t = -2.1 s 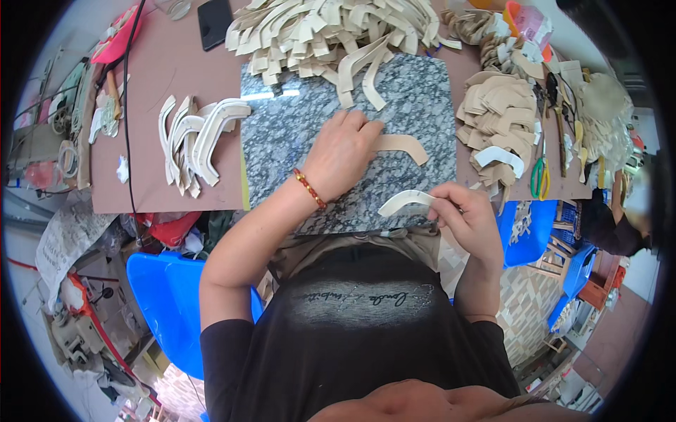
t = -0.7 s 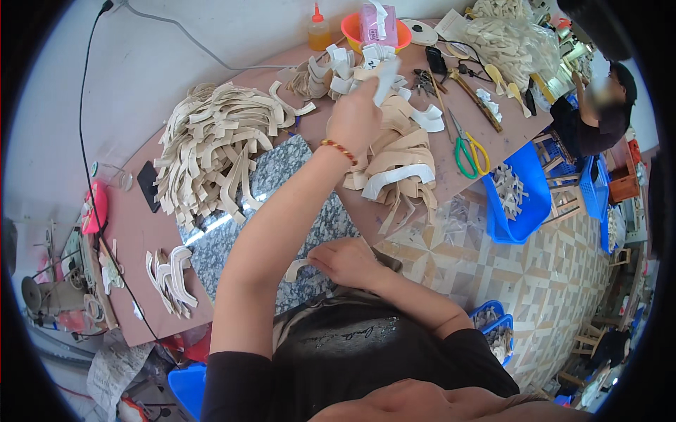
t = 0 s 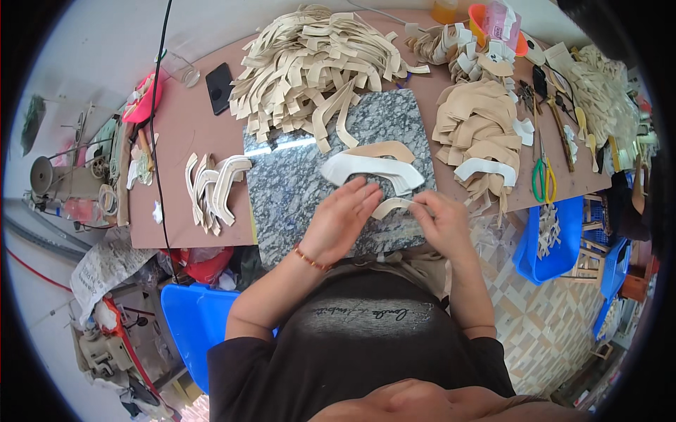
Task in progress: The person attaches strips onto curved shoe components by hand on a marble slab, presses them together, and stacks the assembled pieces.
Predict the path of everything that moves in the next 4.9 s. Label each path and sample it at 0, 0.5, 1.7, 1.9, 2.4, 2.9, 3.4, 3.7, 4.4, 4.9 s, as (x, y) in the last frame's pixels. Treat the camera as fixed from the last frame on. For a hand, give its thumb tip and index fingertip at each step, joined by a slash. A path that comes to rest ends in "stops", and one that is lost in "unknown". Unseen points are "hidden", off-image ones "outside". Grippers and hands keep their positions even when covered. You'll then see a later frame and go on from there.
narrow cream strip: (401, 203) (340, 207) (340, 207) (340, 207) (349, 203) (386, 195) (278, 230) (280, 228) (321, 207) (336, 198)
stack of white curved pieces: (372, 167) (365, 170) (374, 166) (370, 159) (373, 162) (359, 161) stops
white curved shoe piece: hidden hidden hidden hidden hidden (352, 217) (328, 219) (327, 219) (352, 214) (353, 211)
tan-backed scrap piece: hidden hidden (509, 217) (454, 257) hidden hidden hidden hidden hidden hidden
left hand: (357, 188)/(363, 178) (331, 184)/(323, 170) (327, 173)/(323, 156) (328, 164)/(326, 154) (340, 179)/(336, 159) (321, 224)/(319, 211) (292, 252)/(291, 247) (301, 262)/(299, 256) (322, 241)/(335, 218) (335, 244)/(340, 212)
right hand: (411, 206)/(415, 205) (351, 196)/(350, 190) (557, 230)/(555, 238) (466, 288)/(463, 282) (389, 209)/(387, 199) (455, 201)/(453, 197) (340, 224)/(346, 226) (339, 223)/(346, 224) (382, 229)/(387, 224) (382, 218)/(388, 217)

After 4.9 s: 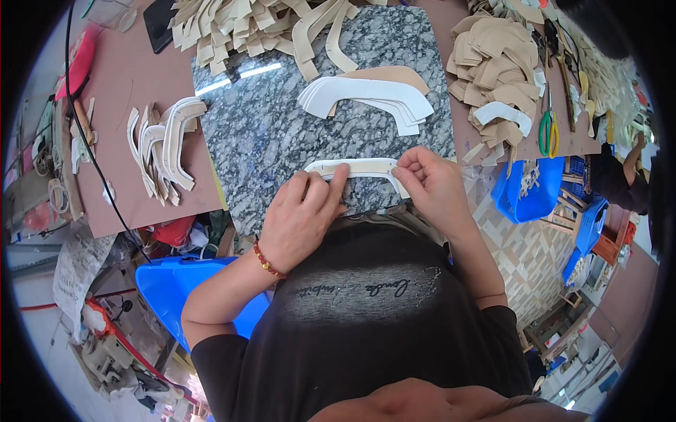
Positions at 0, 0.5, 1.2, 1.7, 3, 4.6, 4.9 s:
narrow cream strip: (361, 167) (367, 163) (344, 218) (340, 240) (161, 144) hidden hidden
white curved shoe piece: (359, 162) (367, 158) (343, 214) (339, 238) (158, 142) hidden hidden
pile of assembled curved pieces: (164, 148) (164, 148) (164, 148) (164, 148) (170, 162) (172, 162) (179, 157)
left hand: (337, 207)/(343, 167) (338, 195)/(347, 157) (314, 218)/(313, 211) (335, 250)/(329, 237) (161, 161)/(153, 149) (152, 178)/(138, 152) (162, 180)/(136, 151)
right hand: (396, 171)/(403, 169) (408, 180)/(430, 174) (379, 210)/(377, 207) (354, 239)/(346, 233) (178, 189)/(166, 175) (138, 147)/(132, 138) (163, 141)/(158, 119)

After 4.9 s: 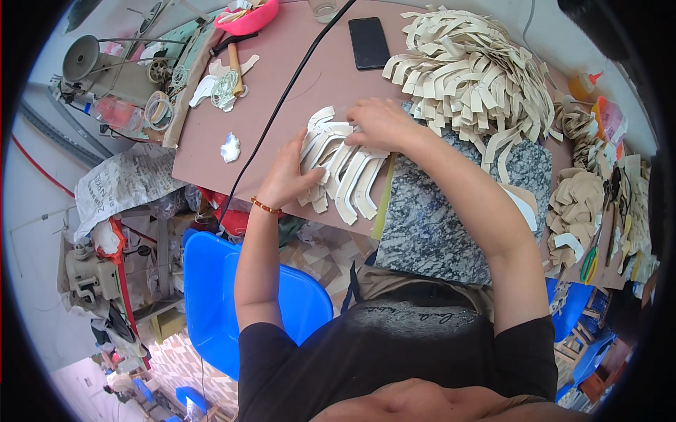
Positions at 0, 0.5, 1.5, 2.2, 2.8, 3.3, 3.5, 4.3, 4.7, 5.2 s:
stack of white curved pieces: (524, 208) (524, 208) (524, 208) (515, 197) (485, 197) (475, 196) stops
white curved shoe piece: hidden hidden hidden hidden hidden (471, 240) (459, 241) (439, 238) (442, 238) (465, 234)
narrow cream strip: hidden hidden hidden (508, 130) (546, 125) (534, 224) (475, 248) (438, 244) (441, 243) (463, 239)
left hand: (319, 171)/(301, 131) (309, 170)/(306, 140) (305, 170)/(290, 146) (491, 196)/(502, 186) (457, 203)/(471, 193) (448, 237)/(454, 227) (428, 229)/(432, 215) (406, 260)/(415, 254) (416, 268)/(427, 261) (429, 262)/(442, 248)
right hand: (349, 142)/(349, 121) (383, 154)/(374, 121) (458, 186)/(457, 178) (501, 138)/(504, 132) (558, 147)/(558, 143) (551, 234)/(550, 230) (493, 249)/(491, 248) (450, 243)/(452, 246) (450, 242)/(453, 242) (482, 249)/(484, 243)

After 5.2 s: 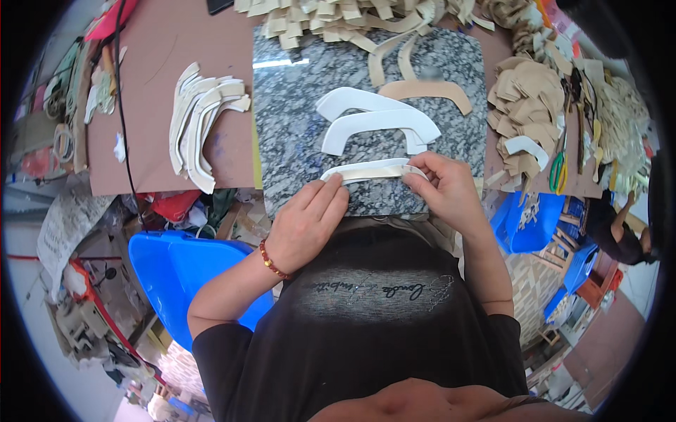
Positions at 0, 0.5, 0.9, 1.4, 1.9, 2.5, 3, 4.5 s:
white curved shoe piece: (372, 165) (370, 161) (367, 160) (369, 155) (367, 163) (221, 107) (206, 112) (206, 112)
narrow cream strip: (373, 171) (372, 167) (369, 166) (369, 161) (366, 166) (223, 109) (208, 114) (208, 114)
narrow cream strip: (380, 50) (380, 50) (380, 50) (380, 50) (380, 50) (380, 50) (377, 53) (352, 181)
left hand: (334, 209)/(344, 190) (336, 201)/(366, 173) (353, 197)/(386, 167) (356, 185)/(393, 154) (347, 179)/(348, 157) (200, 140)/(198, 128) (341, 140)/(345, 122) (297, 216)/(299, 211)
right hand: (404, 178)/(407, 171) (406, 166)/(411, 167) (408, 166)/(415, 167) (419, 165)/(433, 165) (390, 180)/(401, 164) (429, 95)/(434, 89) (400, 44)/(401, 34) (370, 186)/(374, 185)

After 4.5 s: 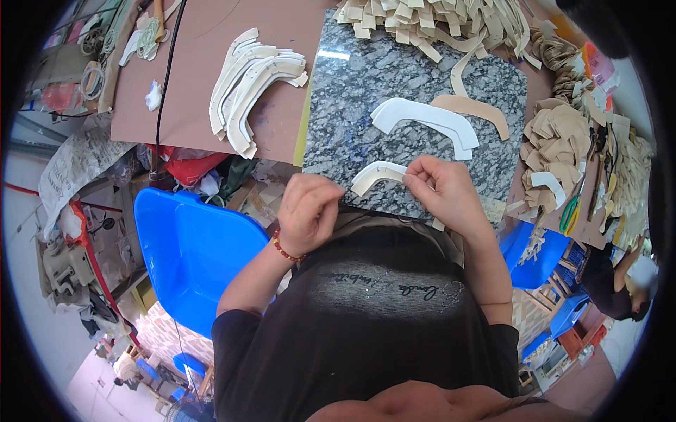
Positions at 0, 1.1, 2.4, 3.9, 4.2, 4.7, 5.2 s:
stack of white curved pieces: (427, 114) (427, 114) (427, 114) (427, 114) (427, 114) (467, 123) (430, 109)
white curved shoe piece: (393, 166) (418, 166) (414, 160) (383, 212) (268, 59) (317, 64) (317, 64)
narrow cream strip: (391, 173) (418, 172) (412, 164) (382, 214) (270, 62) (318, 67) (318, 67)
narrow cream strip: (459, 66) (459, 66) (459, 66) (459, 66) (459, 66) (511, 64) (558, 67)
white curved shoe piece: hidden hidden hidden hidden hidden (468, 126) (430, 172)
left hand: (332, 194)/(338, 188) (367, 193)/(394, 166) (399, 193)/(426, 171) (350, 198)/(358, 194) (249, 94)/(247, 73) (437, 118)/(446, 109) (405, 168)/(414, 154)
right hand: (408, 181)/(411, 181) (439, 190)/(444, 187) (435, 181)/(449, 184) (407, 223)/(407, 215) (466, 105)/(474, 94) (468, 73)/(465, 51) (535, 64)/(540, 62)

